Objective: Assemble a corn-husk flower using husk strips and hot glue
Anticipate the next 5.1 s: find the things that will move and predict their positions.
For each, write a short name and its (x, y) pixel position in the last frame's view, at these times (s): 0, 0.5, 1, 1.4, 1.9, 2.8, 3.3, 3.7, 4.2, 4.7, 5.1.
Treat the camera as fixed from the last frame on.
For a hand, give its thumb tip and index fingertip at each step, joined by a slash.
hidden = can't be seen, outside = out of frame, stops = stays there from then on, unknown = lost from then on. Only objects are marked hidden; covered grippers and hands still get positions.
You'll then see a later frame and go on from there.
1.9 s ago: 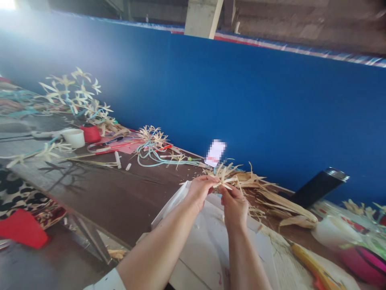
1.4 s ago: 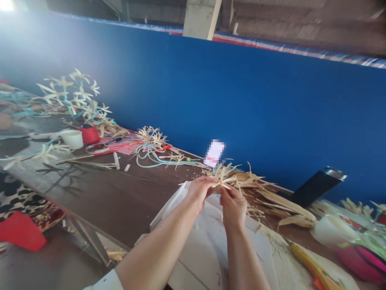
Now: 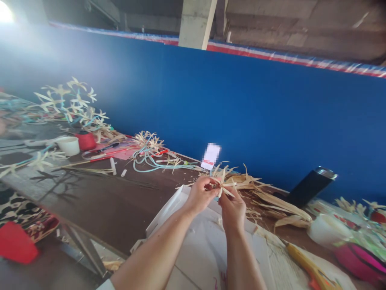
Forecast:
small pale corn-husk flower: (223, 186) (219, 186) (216, 182) (217, 180) (221, 181) (225, 190) (223, 192) (220, 187) (221, 193) (220, 189) (216, 185)
left hand: (222, 190)/(221, 186) (222, 188)/(220, 180) (218, 184)/(215, 183) (217, 182)/(216, 183) (218, 184)/(218, 183) (225, 192)/(225, 190) (223, 194)/(223, 191) (220, 190)/(220, 187) (222, 196)/(221, 193) (217, 192)/(218, 188) (216, 189)/(216, 188)
right hand: (220, 188)/(219, 187) (219, 188)/(219, 186) (215, 189)/(220, 184) (217, 189)/(219, 184) (225, 191)/(228, 185) (238, 186)/(232, 184) (241, 185)/(233, 186) (239, 190)/(242, 191) (238, 187)/(238, 191) (242, 184)/(244, 184) (271, 189)/(271, 186)

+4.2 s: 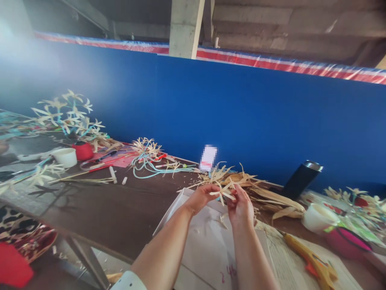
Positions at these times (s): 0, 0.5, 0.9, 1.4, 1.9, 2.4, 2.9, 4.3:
small pale corn-husk flower: (221, 193) (219, 188) (216, 185) (216, 185) (217, 186) (216, 186) (209, 180) (206, 177)
black-handled scissors: hidden hidden (231, 202) (231, 202) (227, 198) (237, 191) (232, 192) (227, 200)
left hand: (222, 194)/(221, 192) (217, 191)/(218, 188) (216, 189)/(216, 188) (215, 189)/(215, 189) (216, 189)/(216, 188) (216, 187)/(216, 187) (209, 182)/(208, 182) (207, 181)/(205, 180)
right hand: (236, 185)/(237, 189) (239, 182)/(241, 182) (265, 185)/(265, 182) (236, 202)/(235, 202) (230, 206)/(230, 200) (237, 194)/(235, 187) (234, 193)/(228, 187) (230, 200)/(222, 198)

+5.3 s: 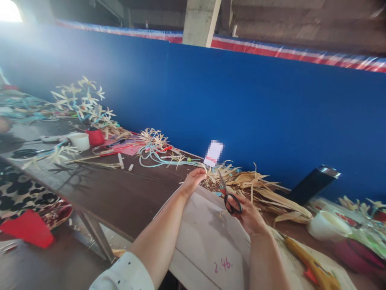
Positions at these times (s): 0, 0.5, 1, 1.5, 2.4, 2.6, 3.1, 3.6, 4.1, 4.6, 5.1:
small pale corn-husk flower: (209, 172) (210, 172) (214, 174) (217, 177) (217, 179) (214, 177) (208, 170) stops
left hand: (206, 176)/(206, 176) (207, 175)/(207, 176) (213, 177)/(213, 175) (216, 180)/(215, 176) (216, 181)/(215, 178) (215, 179)/(215, 177) (209, 173)/(208, 173) (204, 174)/(205, 174) stops
right hand: (229, 197)/(222, 194) (231, 194)/(226, 189) (229, 194)/(224, 189) (227, 194)/(223, 189) (226, 193)/(223, 187) (229, 192)/(226, 185) (231, 195)/(223, 190) (230, 198)/(223, 199) (228, 199)/(224, 204) (229, 199)/(220, 197) (228, 199)/(221, 201)

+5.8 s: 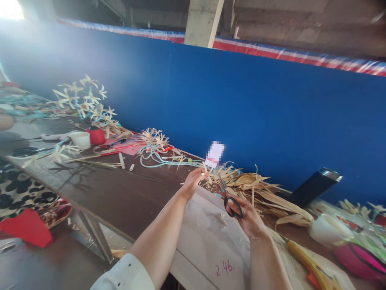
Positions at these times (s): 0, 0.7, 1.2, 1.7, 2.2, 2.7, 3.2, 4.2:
small pale corn-husk flower: (207, 172) (216, 175) (217, 175) (216, 177) (217, 177) (216, 175) (217, 177) (225, 185)
black-handled scissors: (228, 198) (246, 193) (240, 194) (240, 197) (240, 200) (247, 197) (242, 203) hidden
left hand: (205, 175)/(206, 176) (214, 178)/(214, 174) (214, 178)/(214, 175) (214, 179)/(214, 175) (214, 180)/(214, 176) (214, 178)/(214, 174) (215, 180)/(215, 176) (225, 188)/(223, 187)
right hand: (229, 201)/(222, 196) (240, 194)/(245, 200) (238, 196)/(242, 199) (238, 200)/(242, 207) (238, 202)/(243, 210) (247, 201)/(250, 202) (247, 201)/(247, 201) (228, 189)/(225, 187)

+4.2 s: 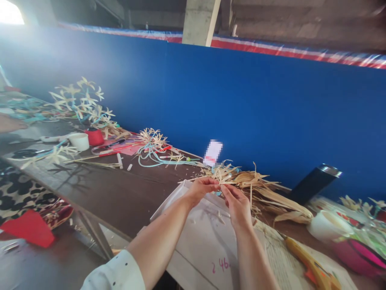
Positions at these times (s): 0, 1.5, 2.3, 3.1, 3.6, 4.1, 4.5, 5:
small pale corn-husk flower: (221, 183) (226, 186) (228, 187) (226, 187) (226, 184) (218, 178) stops
left hand: (221, 186)/(219, 185) (225, 191)/(221, 191) (226, 192)/(224, 192) (224, 190)/(223, 191) (226, 192)/(224, 191) (218, 180)/(216, 181) stops
right hand: (224, 187)/(222, 185) (225, 189)/(225, 189) (227, 190)/(227, 191) (224, 190)/(225, 190) (226, 188)/(225, 187) (229, 187)/(228, 181) (221, 189)/(216, 188) (218, 191)/(215, 192)

